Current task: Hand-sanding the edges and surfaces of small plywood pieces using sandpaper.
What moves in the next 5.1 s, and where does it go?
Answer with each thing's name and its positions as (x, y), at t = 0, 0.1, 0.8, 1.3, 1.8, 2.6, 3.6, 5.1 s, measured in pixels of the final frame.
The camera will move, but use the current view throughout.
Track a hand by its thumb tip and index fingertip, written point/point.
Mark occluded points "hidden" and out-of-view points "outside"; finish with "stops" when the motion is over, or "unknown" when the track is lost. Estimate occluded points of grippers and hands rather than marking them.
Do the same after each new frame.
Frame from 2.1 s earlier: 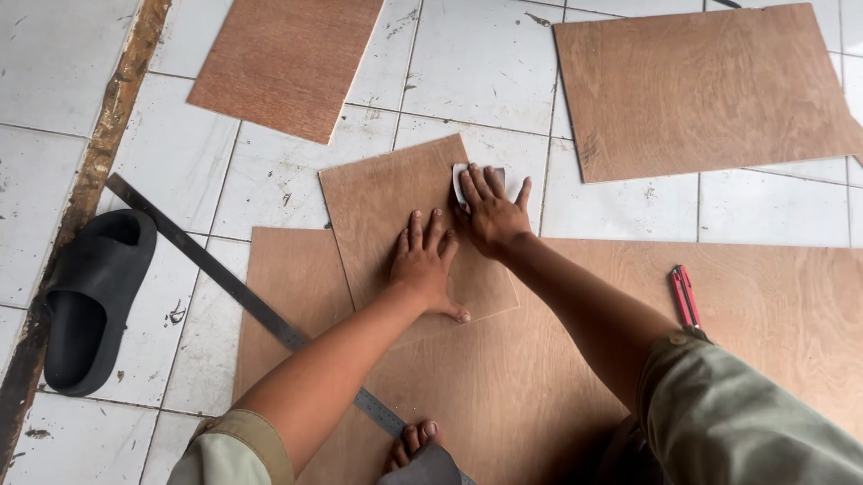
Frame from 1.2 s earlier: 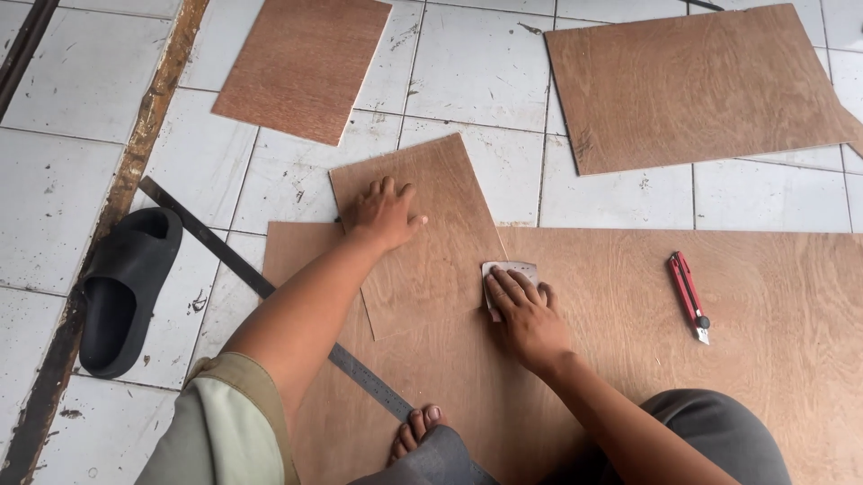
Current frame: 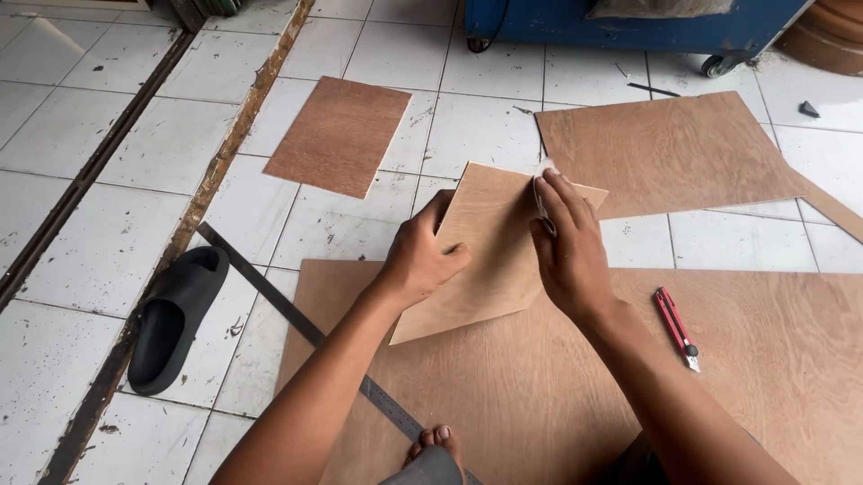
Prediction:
small rectangular plywood piece: (483, 252) (491, 259) (496, 264) (495, 265) (488, 264) (496, 266) (481, 266) (417, 281)
folded piece of sandpaper: (546, 189) (542, 174) (556, 203) (563, 197) (591, 203) (551, 184) (593, 201) (485, 280)
left hand: (466, 249)/(465, 212) (476, 255)/(468, 238) (464, 261)/(450, 268) (467, 256)/(452, 266) (464, 256)/(457, 254) (485, 253)/(473, 259) (449, 257)/(441, 263) (469, 353)/(452, 290)
right hand: (532, 223)/(537, 180) (518, 219)/(513, 166) (540, 224)/(530, 183) (548, 227)/(542, 177) (566, 228)/(588, 186) (519, 227)/(538, 171) (590, 217)/(576, 189) (470, 300)/(477, 276)

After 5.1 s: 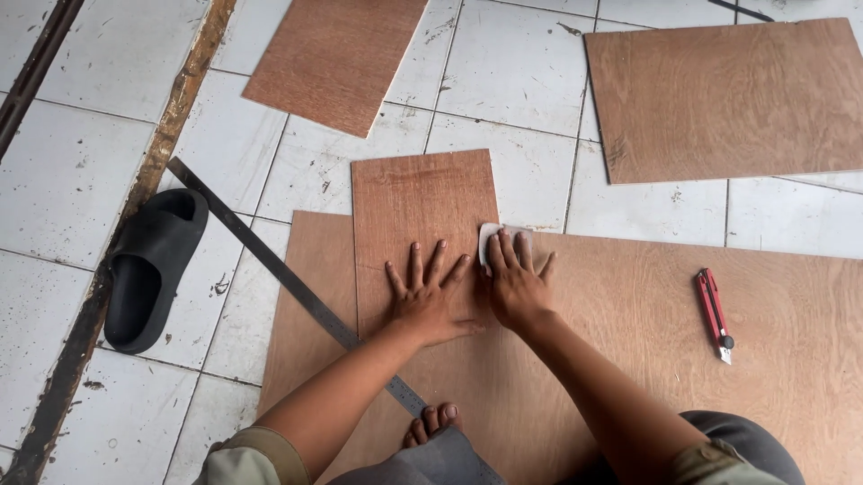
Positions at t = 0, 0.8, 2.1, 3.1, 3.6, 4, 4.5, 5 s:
small rectangular plywood piece: (426, 245) (433, 239) (418, 237) (420, 235) (419, 235) (420, 232) (411, 231) (410, 244)
folded piece of sandpaper: (503, 247) (495, 157) (512, 310) (514, 275) (525, 307) (489, 155) (504, 278) (569, 270)
left hand: (481, 329)/(465, 256) (484, 301)/(471, 229) (475, 299)/(459, 226) (477, 301)/(459, 228) (476, 298)/(459, 225) (475, 294)/(460, 223) (473, 235)/(453, 217) (454, 309)/(476, 264)
right hand: (486, 269)/(494, 240) (479, 177)/(486, 153) (505, 338)/(504, 306) (502, 302)/(506, 272) (511, 336)/(514, 302) (471, 171)/(480, 150) (493, 308)/(492, 276) (557, 302)/(560, 266)

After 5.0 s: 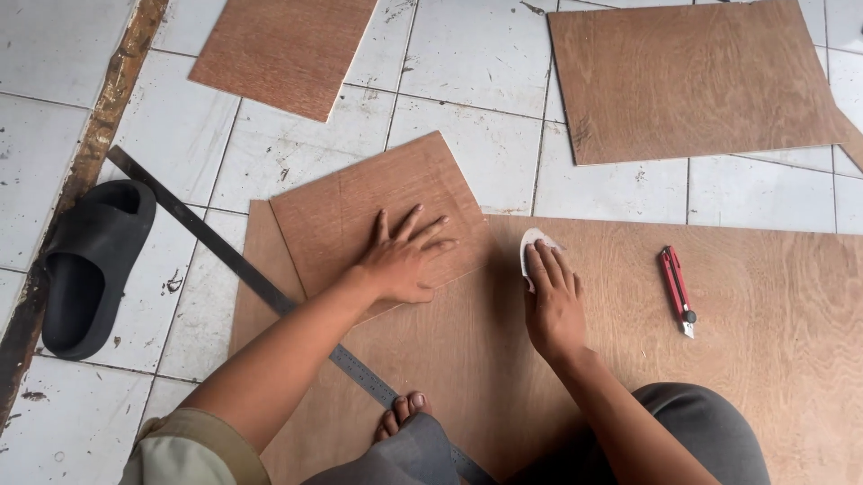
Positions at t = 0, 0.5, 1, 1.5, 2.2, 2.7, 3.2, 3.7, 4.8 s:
small rectangular plywood piece: (382, 226) (365, 223) (365, 215) (363, 214) (368, 213) (370, 214) (371, 223) stops
folded piece of sandpaper: (538, 252) (477, 189) (481, 208) (472, 215) (477, 216) (478, 213) (487, 225) (476, 187) (473, 158)
left hand: (427, 291)/(449, 246) (447, 269)/(427, 207) (439, 273)/(429, 208) (436, 273)/(435, 209) (440, 269)/(435, 208) (437, 277)/(440, 213) (440, 268)/(437, 198) (445, 272)/(428, 190) (446, 273)/(430, 191)
right hand: (527, 283)/(529, 248) (454, 216)/(460, 185) (457, 236)/(465, 205) (452, 243)/(456, 212) (457, 243)/(462, 212) (457, 242)/(461, 210) (461, 256)/(471, 222) (450, 219)/(462, 191) (461, 190)/(459, 165)

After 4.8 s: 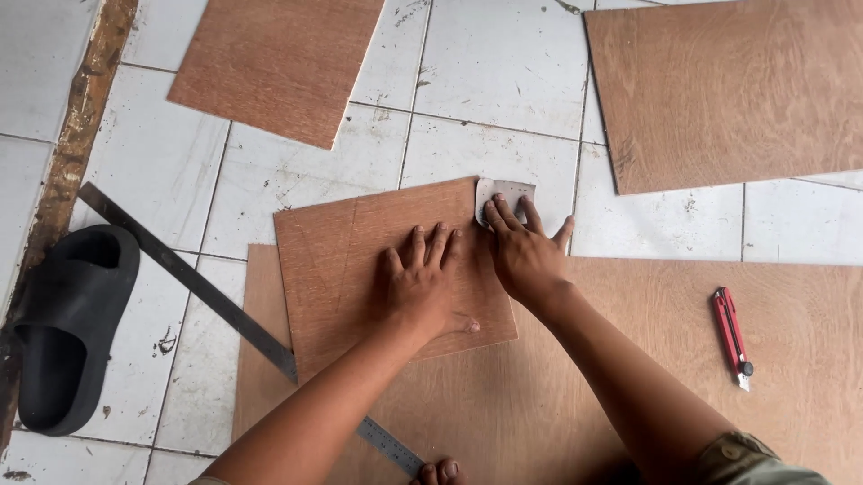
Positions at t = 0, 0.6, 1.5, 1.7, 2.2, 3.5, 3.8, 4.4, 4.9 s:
small rectangular plywood piece: (394, 275) (392, 275) (385, 278) (392, 279) (424, 315) (385, 281) (392, 272) stops
folded piece of sandpaper: (504, 202) (485, 176) (476, 175) (489, 222) (622, 318) (504, 301) (513, 306) (483, 259) (462, 188)
left hand: (476, 330)/(457, 237) (475, 324)/(456, 238) (471, 327)/(448, 239) (472, 331)/(448, 240) (525, 348)/(508, 317) (460, 366)/(442, 284) (457, 368)/(448, 292) (446, 336)/(436, 297) (450, 333)/(434, 259)
right hand: (492, 239)/(488, 208) (471, 206)/(470, 178) (458, 208)/(461, 174) (477, 260)/(474, 226) (604, 334)/(617, 326) (466, 327)/(474, 283) (472, 338)/(480, 290) (441, 287)/(452, 242) (422, 211)/(429, 172)

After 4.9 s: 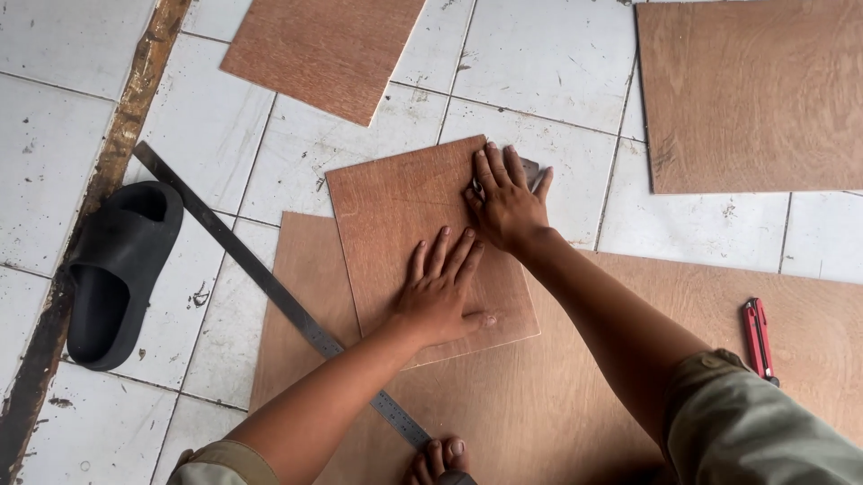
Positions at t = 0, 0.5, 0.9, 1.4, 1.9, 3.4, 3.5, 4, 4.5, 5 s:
small rectangular plywood piece: (430, 251) (430, 251) (433, 252) (435, 252) (432, 255) (416, 244) (419, 240) (413, 238) (417, 239) (415, 254)
folded piece of sandpaper: (510, 174) (522, 206) (524, 214) (510, 168) (568, 334) (549, 277) (554, 275) (523, 222) (522, 203) (545, 277)
left hand: (488, 317)/(477, 243) (490, 317)/(480, 244) (494, 319)/(481, 243) (492, 318)/(483, 247) (500, 309)/(470, 244) (480, 293)/(465, 228) (486, 294)/(470, 227) (483, 290)/(466, 225) (486, 291)/(468, 226) (481, 297)/(467, 236)
right hand: (468, 194)/(478, 156) (481, 226)/(489, 187) (486, 241)/(493, 198) (472, 195)/(479, 154) (561, 362)/(559, 330) (515, 313)/(522, 265) (515, 306)/(526, 262) (486, 256)/(496, 211) (484, 231)/(497, 191) (514, 309)/(519, 266)

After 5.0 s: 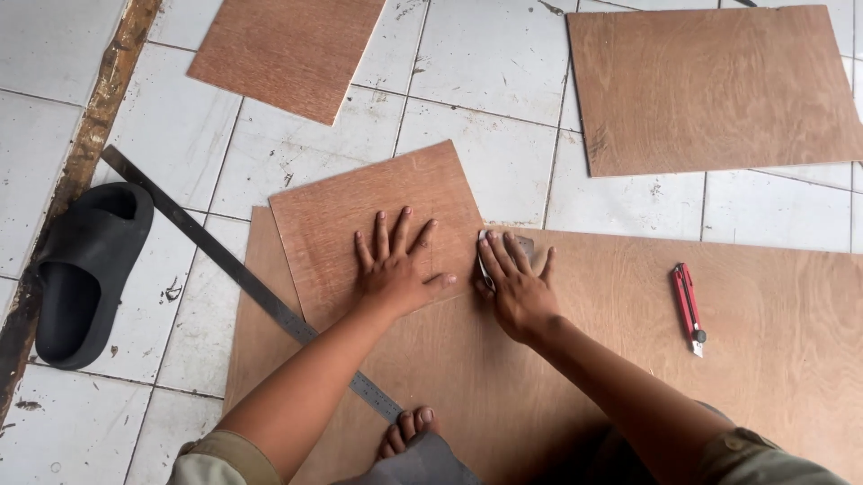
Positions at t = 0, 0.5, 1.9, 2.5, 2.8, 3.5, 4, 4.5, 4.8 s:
small rectangular plywood piece: (383, 237) (383, 236) (477, 256) (478, 275) (472, 282) (477, 277) (479, 287) stops
folded piece of sandpaper: (506, 253) (541, 281) (479, 289) (565, 280) (561, 279) (494, 252) (513, 217) (540, 209) (543, 212)
left hand: (447, 275)/(432, 219) (325, 227)/(264, 226) (446, 257)/(427, 256) (452, 277)/(430, 277) (455, 293)/(434, 292) (444, 258)/(404, 203) (427, 270)/(383, 220) (436, 270)/(393, 214) (433, 280)/(394, 216)
right hand: (478, 284)/(481, 245) (511, 304)/(511, 262) (445, 315)/(438, 263) (526, 261)/(536, 235) (537, 261)/(545, 236) (473, 261)/(464, 215) (490, 206)/(488, 182) (511, 186)/(524, 176) (517, 196)/(528, 180)

